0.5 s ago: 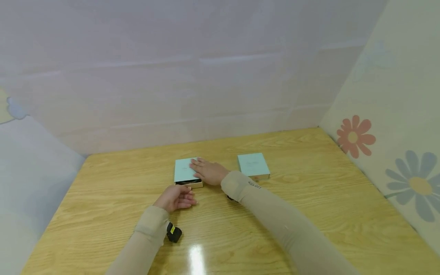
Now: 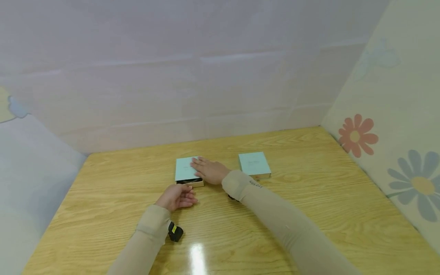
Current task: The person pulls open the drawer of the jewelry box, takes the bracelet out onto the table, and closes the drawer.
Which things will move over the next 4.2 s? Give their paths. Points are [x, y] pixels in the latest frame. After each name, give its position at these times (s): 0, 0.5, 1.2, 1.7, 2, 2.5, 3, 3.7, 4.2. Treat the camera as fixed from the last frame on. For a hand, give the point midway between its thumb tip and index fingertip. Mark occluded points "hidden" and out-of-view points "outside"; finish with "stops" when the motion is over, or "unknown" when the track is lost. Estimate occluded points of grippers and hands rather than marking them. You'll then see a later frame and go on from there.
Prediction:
left hand: [197, 191] [196, 191] [196, 193] [196, 195] [196, 196] [196, 197] stops

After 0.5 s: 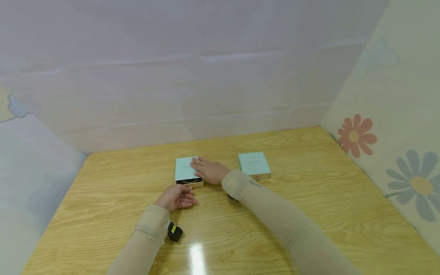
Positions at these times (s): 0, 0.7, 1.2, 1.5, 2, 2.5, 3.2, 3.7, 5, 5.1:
left hand: [196, 191] [196, 193] [196, 195] [196, 195] [196, 197] [196, 198] [197, 199] stops

